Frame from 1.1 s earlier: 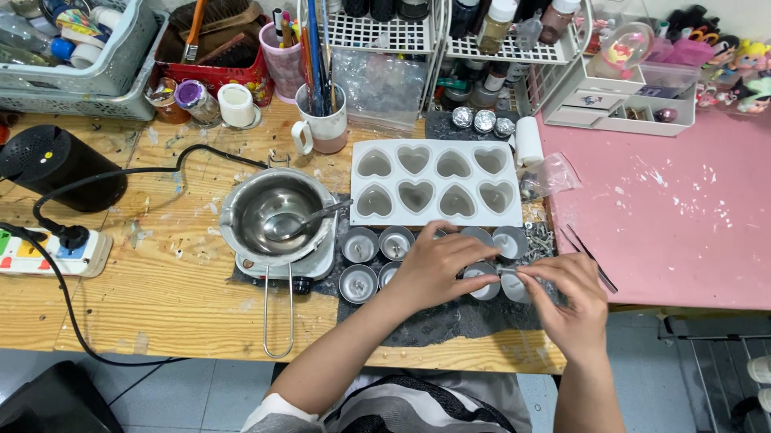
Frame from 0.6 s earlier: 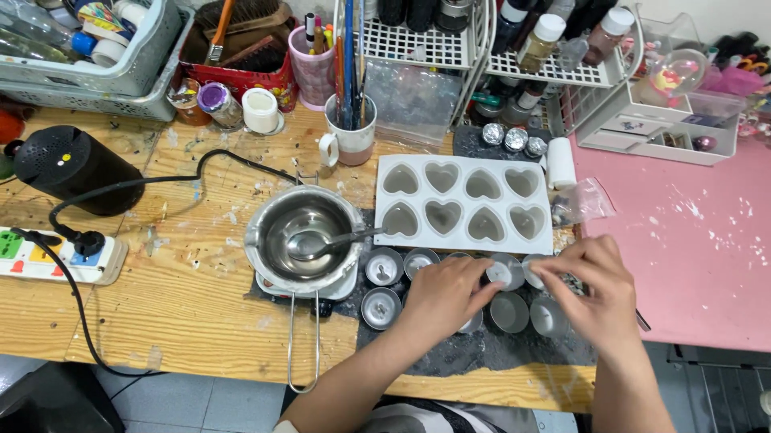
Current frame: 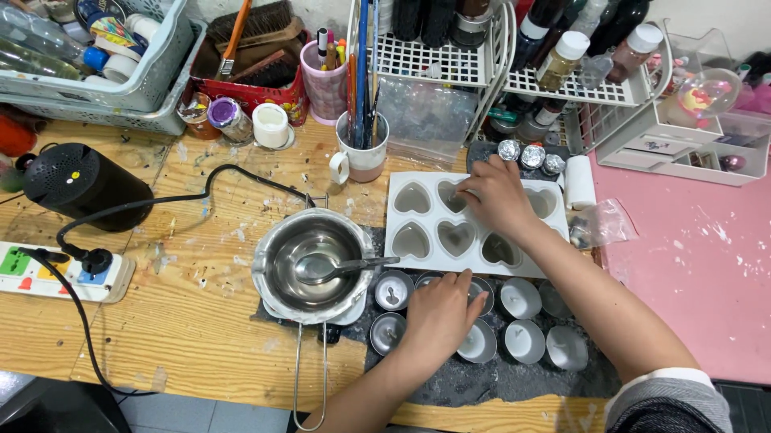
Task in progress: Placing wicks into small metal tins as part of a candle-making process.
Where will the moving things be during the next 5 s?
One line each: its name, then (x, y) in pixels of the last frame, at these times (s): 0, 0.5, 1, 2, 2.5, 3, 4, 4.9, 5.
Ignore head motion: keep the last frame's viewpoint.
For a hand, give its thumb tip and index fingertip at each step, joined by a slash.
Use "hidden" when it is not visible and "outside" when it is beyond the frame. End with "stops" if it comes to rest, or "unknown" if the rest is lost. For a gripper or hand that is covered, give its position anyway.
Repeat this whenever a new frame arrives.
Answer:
left hand: (484, 296)/(464, 280) (486, 295)/(465, 281) (485, 294)/(465, 280) (483, 292)/(464, 281) (483, 292)/(462, 283) (483, 291)/(460, 282) (507, 320)/(510, 294) (524, 326)/(530, 302) (536, 331)/(541, 307)
right hand: (462, 198)/(461, 193) (459, 199)/(460, 195) (459, 200)/(460, 198) (458, 200)/(459, 198) (458, 200)/(459, 197) (458, 199)/(457, 197) (592, 309)/(595, 294) (575, 285)/(579, 278) (581, 297)/(582, 288)

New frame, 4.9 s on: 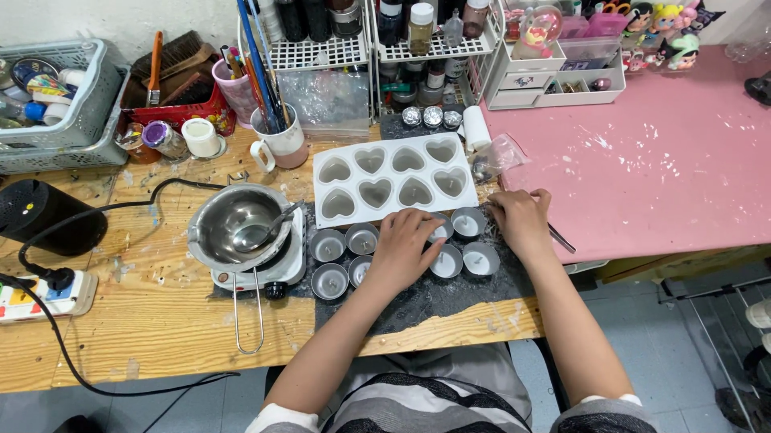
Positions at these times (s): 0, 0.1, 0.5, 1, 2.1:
left hand: (441, 243)/(441, 222) (452, 245)/(451, 224) (484, 230)/(488, 219) (487, 222)/(489, 214) (495, 241)/(498, 231)
right hand: (489, 208)/(492, 202) (497, 217)/(496, 209) (497, 233)/(499, 220) (499, 229)/(502, 221) (509, 228)/(508, 225)

